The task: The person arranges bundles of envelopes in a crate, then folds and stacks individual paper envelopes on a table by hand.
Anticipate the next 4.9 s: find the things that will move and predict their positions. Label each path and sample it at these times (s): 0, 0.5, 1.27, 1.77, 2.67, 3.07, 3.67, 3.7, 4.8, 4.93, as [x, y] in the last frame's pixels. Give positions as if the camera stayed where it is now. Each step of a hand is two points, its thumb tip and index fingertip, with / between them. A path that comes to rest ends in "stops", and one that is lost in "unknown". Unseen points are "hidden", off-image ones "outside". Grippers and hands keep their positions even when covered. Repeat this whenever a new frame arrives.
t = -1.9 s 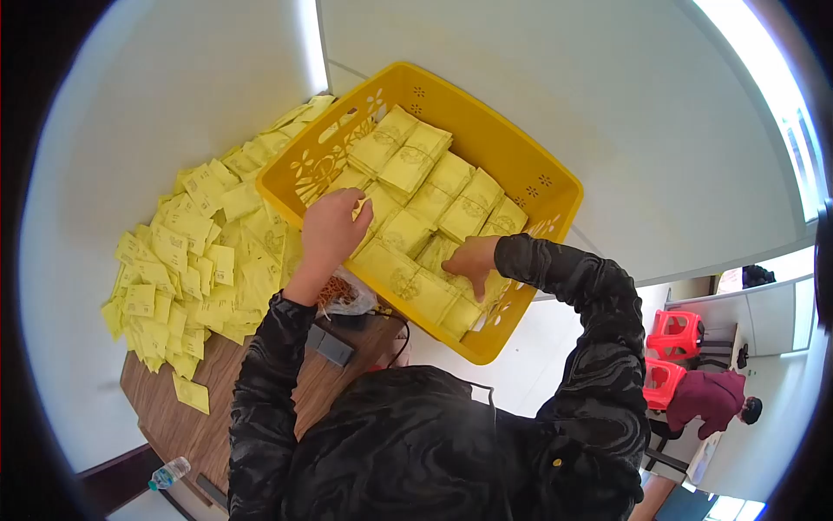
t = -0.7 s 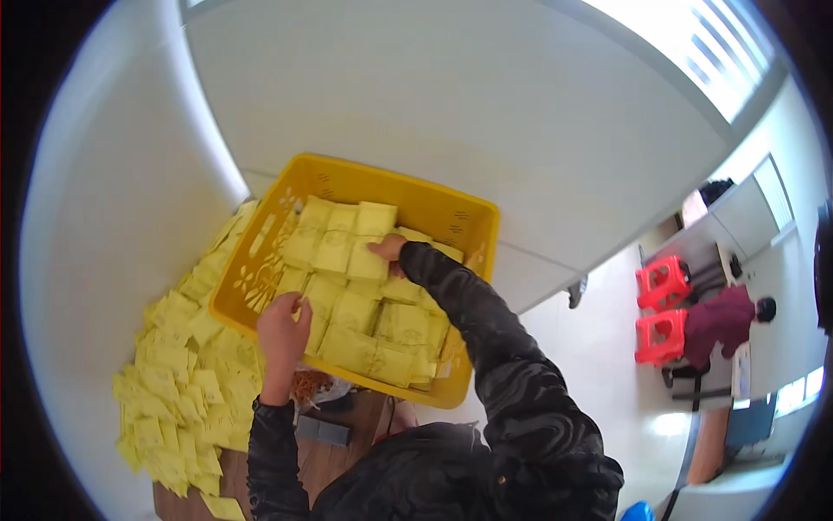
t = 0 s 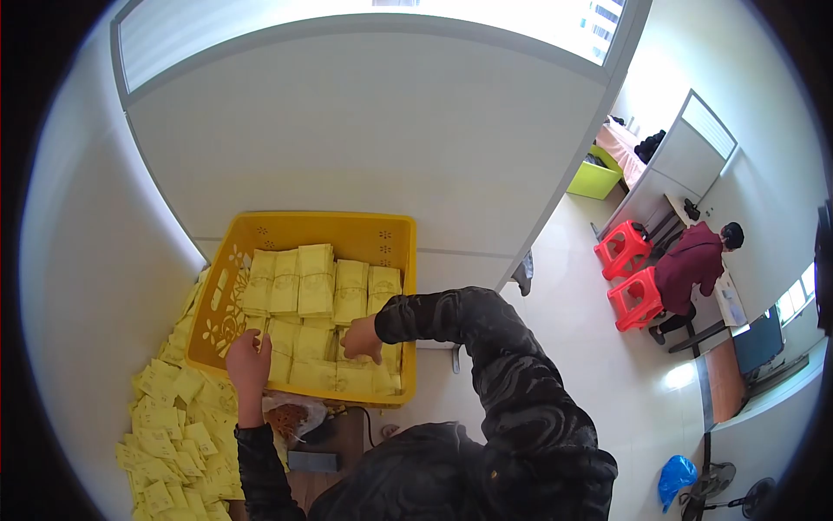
banded bundle of yellow envelopes: [331, 376] [331, 376] [314, 330] [339, 290] [329, 291] [329, 291] [329, 291] [329, 291] [341, 290] [341, 288]
banded bundle of yellow envelopes: [361, 352] [361, 352] [361, 352] [361, 352] [368, 370] [370, 366] [376, 369] [375, 369] [363, 361] [363, 361]
right hand: [380, 360]/[360, 352] [347, 360]/[341, 353] [332, 340]/[335, 330] [340, 278]/[350, 286] [384, 357]/[354, 360] [394, 359]/[366, 356] [393, 367]/[373, 360] [392, 367]/[372, 358] [338, 274]/[354, 284] [337, 279]/[352, 286]

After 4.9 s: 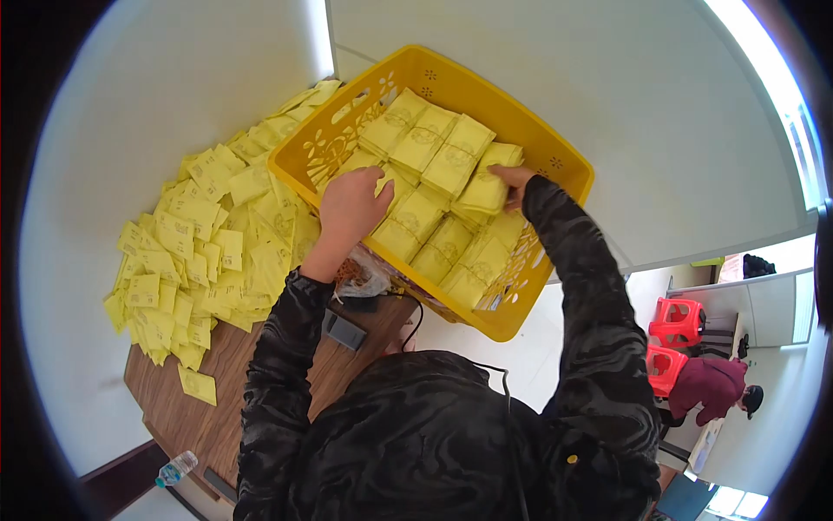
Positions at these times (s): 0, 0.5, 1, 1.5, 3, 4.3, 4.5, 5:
banded bundle of yellow envelopes: [458, 155] [458, 155] [458, 155] [458, 155] [486, 157] [459, 157] [454, 163] [454, 163]
banded bundle of yellow envelopes: [489, 181] [442, 247] [442, 249] [446, 244] [446, 244] [446, 244] [446, 244] hidden
left hand: [388, 184]/[376, 179] [386, 189]/[374, 183] [388, 184]/[377, 177] [387, 185]/[375, 180] [389, 185]/[375, 181] [376, 179]/[373, 158] [356, 294]/[354, 270] [316, 432]/[297, 409]
right hand: [485, 168]/[490, 183] [460, 241]/[441, 222] [449, 247]/[441, 231] [454, 221]/[472, 213] [478, 151]/[487, 163] [473, 155]/[496, 164] [477, 250]/[465, 229] [309, 396]/[285, 380]

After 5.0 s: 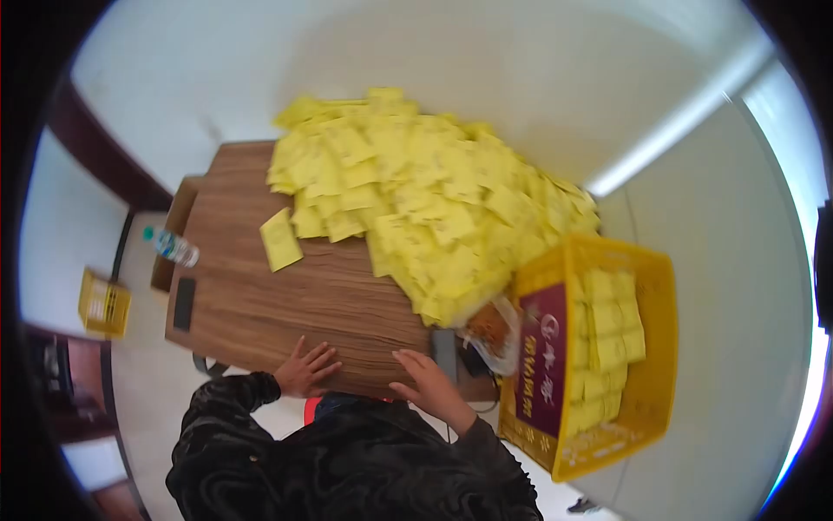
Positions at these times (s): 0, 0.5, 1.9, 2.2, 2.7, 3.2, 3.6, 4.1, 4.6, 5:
yellow paper envelope: [280, 240] [280, 240] [277, 243] [276, 273] [319, 330] [329, 345] [336, 350] [330, 344] [328, 324] [322, 330]
left hand: [330, 387]/[342, 360] [310, 383]/[322, 357] [298, 259]/[284, 242] [290, 292]/[283, 280] [302, 332]/[314, 315] [302, 333]/[306, 324] [312, 363]/[319, 354] [337, 364]/[335, 321] [339, 341]/[344, 316] [330, 343]/[337, 327]
right hand: [400, 382]/[398, 353] [360, 372]/[355, 341] [366, 368]/[358, 350] [367, 368]/[360, 350] [342, 338]/[363, 307] [356, 353]/[353, 351] [369, 353]/[373, 351] [335, 351]/[335, 320] [382, 259]/[389, 244] [372, 269]/[378, 262]

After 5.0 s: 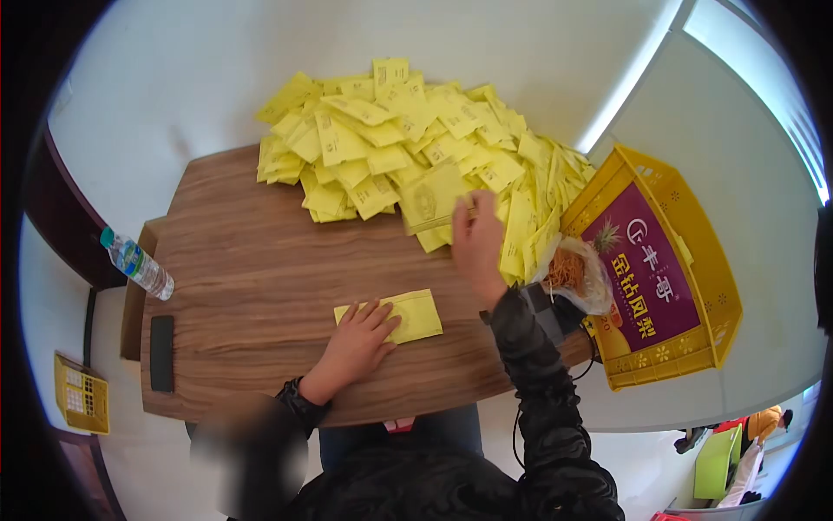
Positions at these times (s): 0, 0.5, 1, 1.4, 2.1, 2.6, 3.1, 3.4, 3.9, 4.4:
yellow paper envelope: [391, 319] [402, 364] [402, 364] [402, 364] [398, 351] [387, 353] [389, 345] [397, 347] [367, 345] [371, 367]
yellow paper envelope: [436, 198] [386, 302] [389, 302] [392, 304] [386, 302] [378, 298] [378, 295] [377, 298] [353, 300] [341, 314]
left hand: [396, 347]/[400, 320] [394, 369]/[400, 339] [399, 351]/[374, 290] [388, 342]/[366, 286] [411, 399]/[394, 345] [392, 373]/[368, 317] unknown
right hand: [453, 206]/[458, 196] [437, 298]/[439, 268] [382, 331]/[390, 283] [411, 321]/[424, 273] [421, 370]/[411, 328] [393, 349]/[389, 306] [382, 350]/[382, 302] [425, 348]/[435, 299] [425, 360]/[421, 311] [396, 410]/[384, 352]

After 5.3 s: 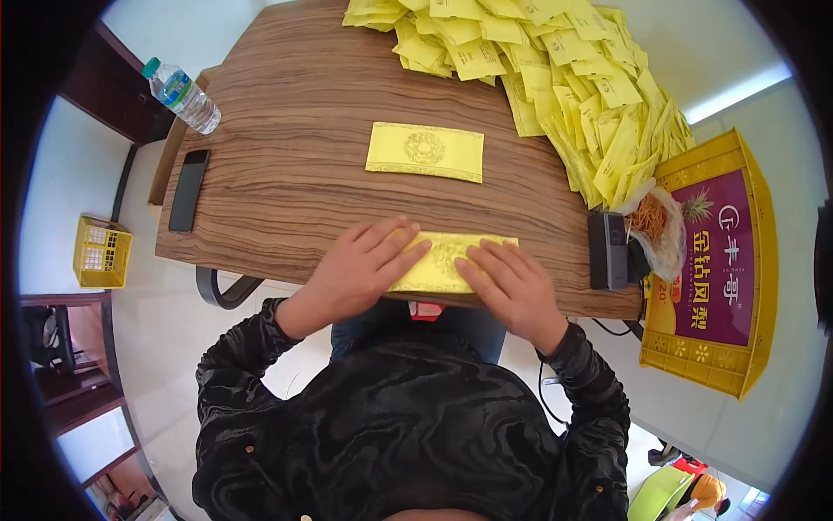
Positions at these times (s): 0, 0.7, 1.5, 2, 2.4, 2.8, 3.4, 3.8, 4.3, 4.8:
yellow paper envelope: [449, 263] [496, 187] [440, 222] [425, 142] [425, 145] [433, 198] [447, 208] [451, 209] [442, 206] [439, 208]
left hand: [400, 274]/[423, 239] [462, 273]/[477, 249] [394, 197]/[398, 198] [382, 137]/[368, 143] [412, 145]/[399, 100] [433, 222]/[432, 164] [448, 240]/[446, 176] [450, 240]/[451, 179] [479, 247]/[492, 194] [475, 245]/[490, 198]
right hand: [480, 290]/[467, 255] [489, 202]/[481, 183] [485, 228]/[483, 199] [469, 143]/[477, 118] [455, 149]/[465, 112] [433, 218]/[442, 166] [440, 241]/[468, 179] [480, 208]/[497, 154] [527, 32]/[525, 9] outside

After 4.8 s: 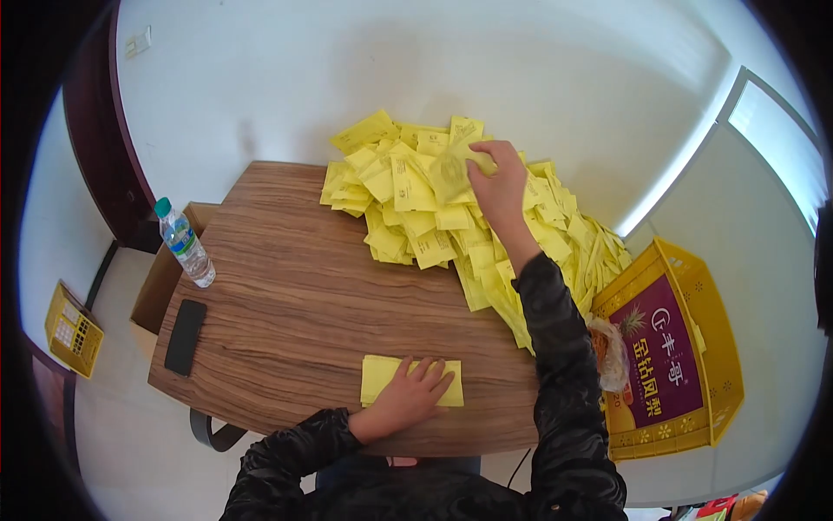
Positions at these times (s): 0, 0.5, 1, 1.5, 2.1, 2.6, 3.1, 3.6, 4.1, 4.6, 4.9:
yellow paper envelope: [458, 167] [420, 326] [413, 318] [410, 322] [401, 277] [415, 303] [402, 316] [412, 316] [405, 318] [422, 347] [415, 380]
left hand: [443, 407]/[451, 370] [429, 385]/[426, 344] [413, 342]/[405, 292] [400, 338]/[400, 304] [409, 289]/[402, 279] [380, 309]/[373, 295] [413, 329]/[407, 282] [404, 332]/[395, 285] [389, 334]/[388, 302] [392, 357]/[406, 328] [391, 399]/[406, 363]
right hand: [468, 171]/[471, 150] [457, 341]/[456, 318] [422, 333]/[430, 295] [423, 340]/[428, 295] [432, 321]/[440, 296] [444, 316]/[447, 298] [404, 323]/[407, 287] [427, 328]/[440, 292] [426, 333]/[427, 299] [458, 365]/[444, 339] [446, 406]/[437, 374]

